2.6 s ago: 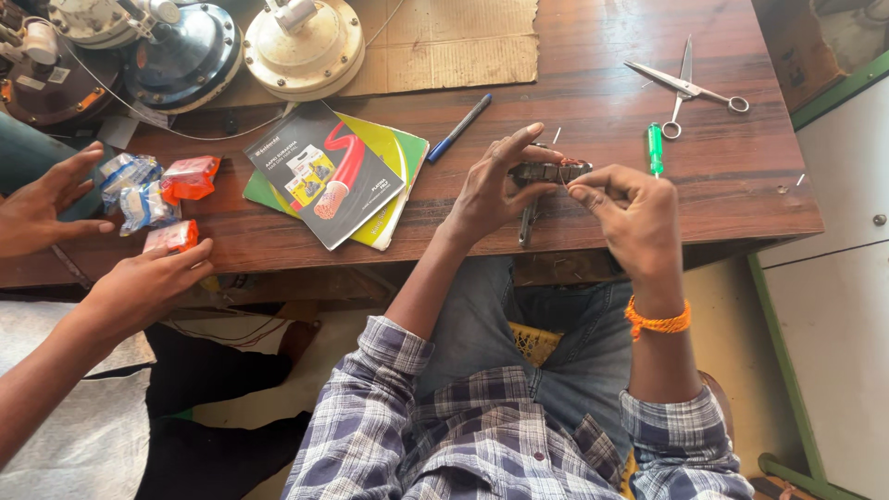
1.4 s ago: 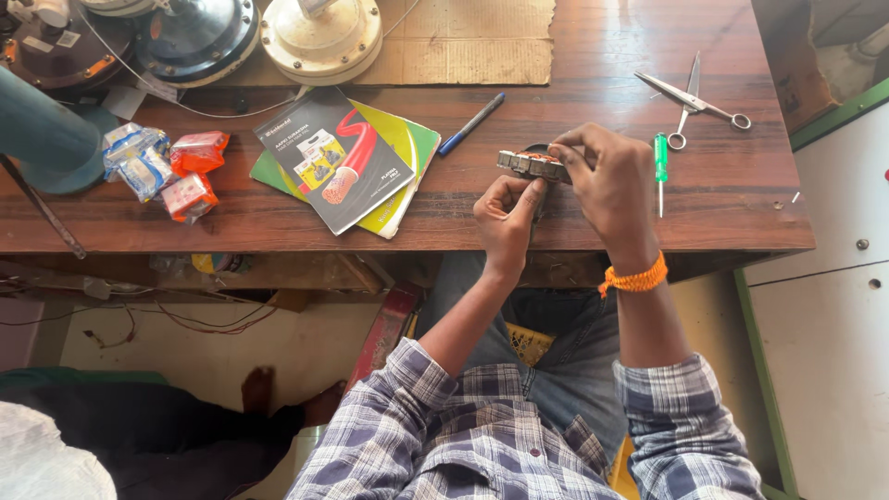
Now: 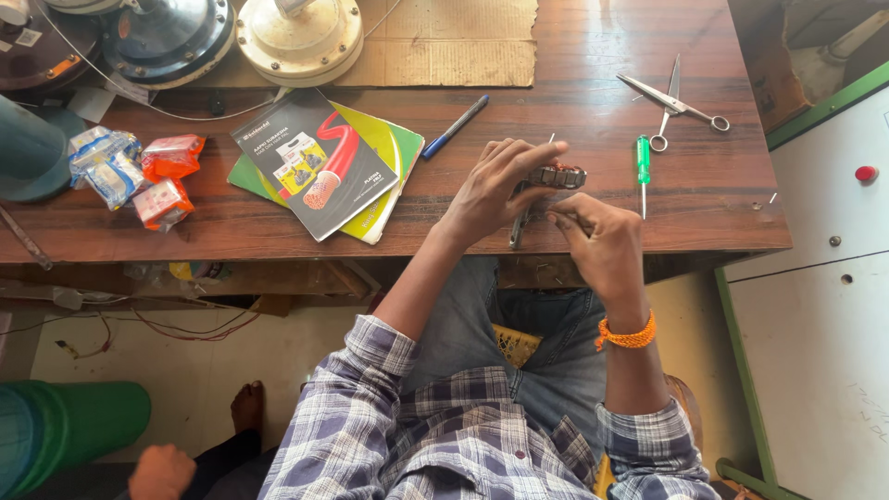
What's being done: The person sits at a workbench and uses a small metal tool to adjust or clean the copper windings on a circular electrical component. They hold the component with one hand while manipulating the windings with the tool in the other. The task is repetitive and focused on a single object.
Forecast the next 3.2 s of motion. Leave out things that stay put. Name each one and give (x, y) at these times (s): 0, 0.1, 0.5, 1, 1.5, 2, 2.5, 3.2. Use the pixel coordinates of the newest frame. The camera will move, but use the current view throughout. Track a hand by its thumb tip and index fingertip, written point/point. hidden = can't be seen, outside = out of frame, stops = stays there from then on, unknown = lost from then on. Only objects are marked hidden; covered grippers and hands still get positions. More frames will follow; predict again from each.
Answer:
left hand: (551, 193)/(560, 138) (547, 198)/(568, 168) (546, 206)/(540, 201) (534, 184)/(532, 190) (548, 194)/(541, 166) (554, 194)/(551, 137) (538, 194)/(562, 164) (541, 198)/(532, 197)
right hand: (551, 212)/(553, 206) (547, 213)/(550, 206) (555, 217)/(556, 208) (544, 145)/(548, 139) (585, 149)/(589, 147) (559, 202)/(560, 196) (565, 207)/(560, 203) (562, 183)/(566, 179)

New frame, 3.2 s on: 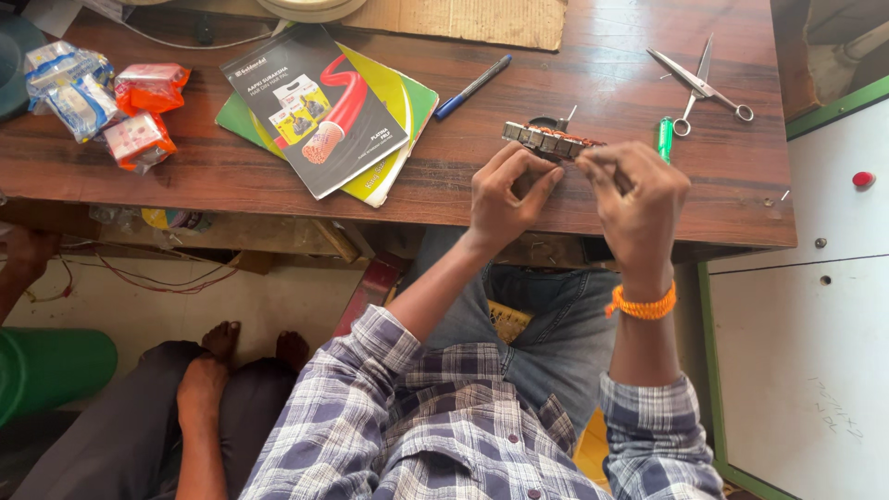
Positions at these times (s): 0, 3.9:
right hand: (584, 158)/(589, 154) (554, 142)/(553, 137)

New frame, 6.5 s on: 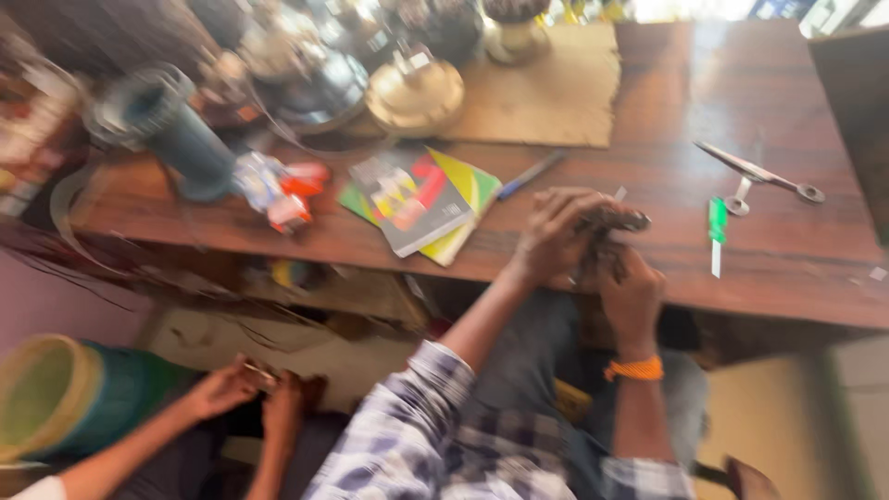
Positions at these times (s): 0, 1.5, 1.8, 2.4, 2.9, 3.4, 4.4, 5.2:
left hand: (600, 222)/(614, 189) (595, 236)/(597, 201) (588, 232)/(591, 194) (571, 232)/(593, 200) (570, 234)/(597, 206) (576, 226)/(598, 197) (582, 208)/(602, 186) (584, 237)/(607, 221)
right hand: (598, 238)/(604, 234) (602, 257)/(596, 246) (602, 256)/(595, 246) (602, 262)/(596, 252) (605, 267)/(599, 256) (601, 253)/(605, 252) (600, 249)/(596, 232) (608, 265)/(602, 258)

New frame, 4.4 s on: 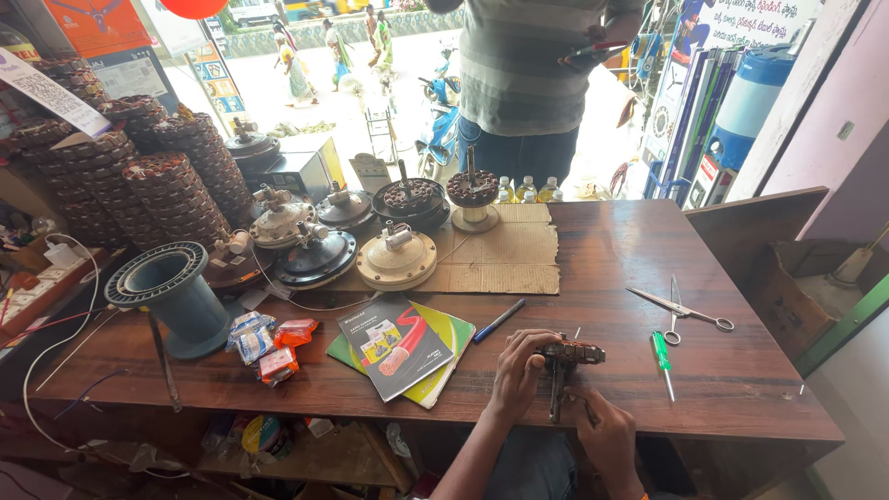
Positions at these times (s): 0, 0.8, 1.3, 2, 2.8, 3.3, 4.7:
left hand: (546, 351)/(560, 332) (555, 379)/(571, 363) (576, 396)/(571, 387) (553, 371)/(542, 368) (568, 377)/(562, 352) (579, 380)/(574, 331) (563, 395)/(583, 387)
right hand: (571, 390)/(565, 374) (582, 406)/(574, 399) (604, 424)/(604, 410) (578, 339)/(579, 333) (581, 345)/(583, 340) (584, 337)/(588, 332) (588, 424)/(584, 416)

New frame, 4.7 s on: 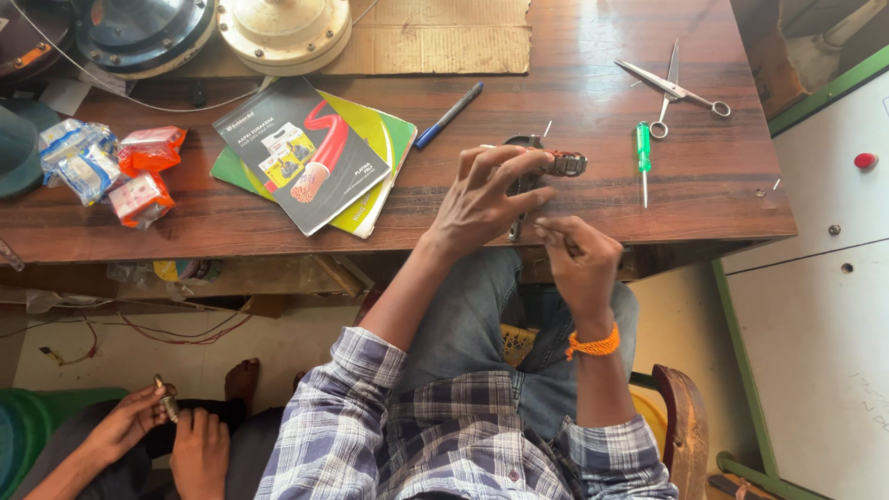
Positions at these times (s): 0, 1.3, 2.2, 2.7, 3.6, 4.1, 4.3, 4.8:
left hand: (522, 198)/(549, 191) (537, 183)/(529, 166) (543, 179)/(550, 134) (544, 178)/(555, 138) (534, 196)/(535, 189) (528, 175)/(527, 181) (532, 178)/(533, 183) (547, 183)/(543, 128)
right hand: (546, 227)/(544, 219) (586, 125)/(591, 119) (567, 203)/(561, 192) (567, 201)/(566, 195) (564, 221)/(562, 210) (539, 133)/(544, 131) (548, 123)/(551, 124) (583, 132)/(589, 131)

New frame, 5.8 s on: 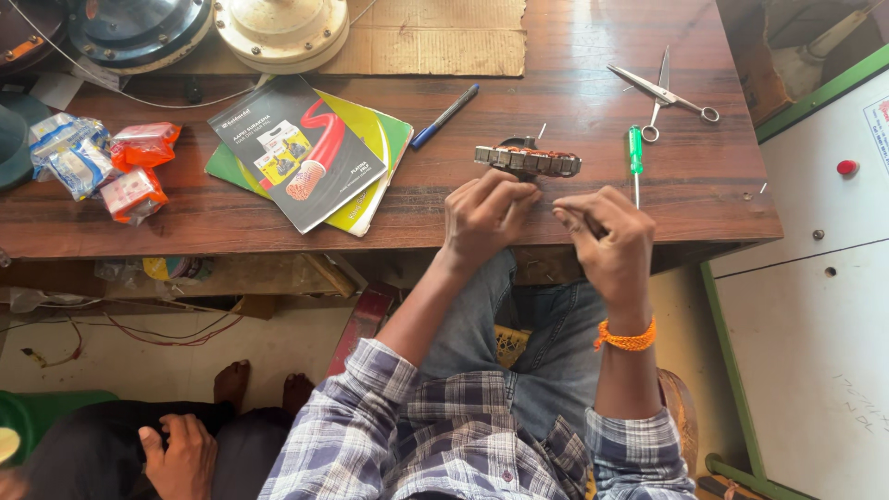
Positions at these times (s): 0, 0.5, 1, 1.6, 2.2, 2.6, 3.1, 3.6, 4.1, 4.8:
left hand: (534, 193)/(528, 188) (526, 177)/(525, 182) (543, 181)/(553, 121) (527, 196)/(550, 182) (528, 182)/(522, 187) (535, 180)/(528, 178) (543, 185)/(553, 130) (533, 200)/(547, 189) (537, 187)/(531, 192) (549, 185)/(555, 137)
right hand: (557, 208)/(561, 200) (543, 125)/(545, 121) (592, 161)/(595, 156) (544, 202)/(542, 198) (536, 150)/(542, 146) (563, 131)/(568, 128) (578, 184)/(582, 184) (544, 221)/(547, 217) (562, 176)/(569, 174) (585, 144)/(590, 143)

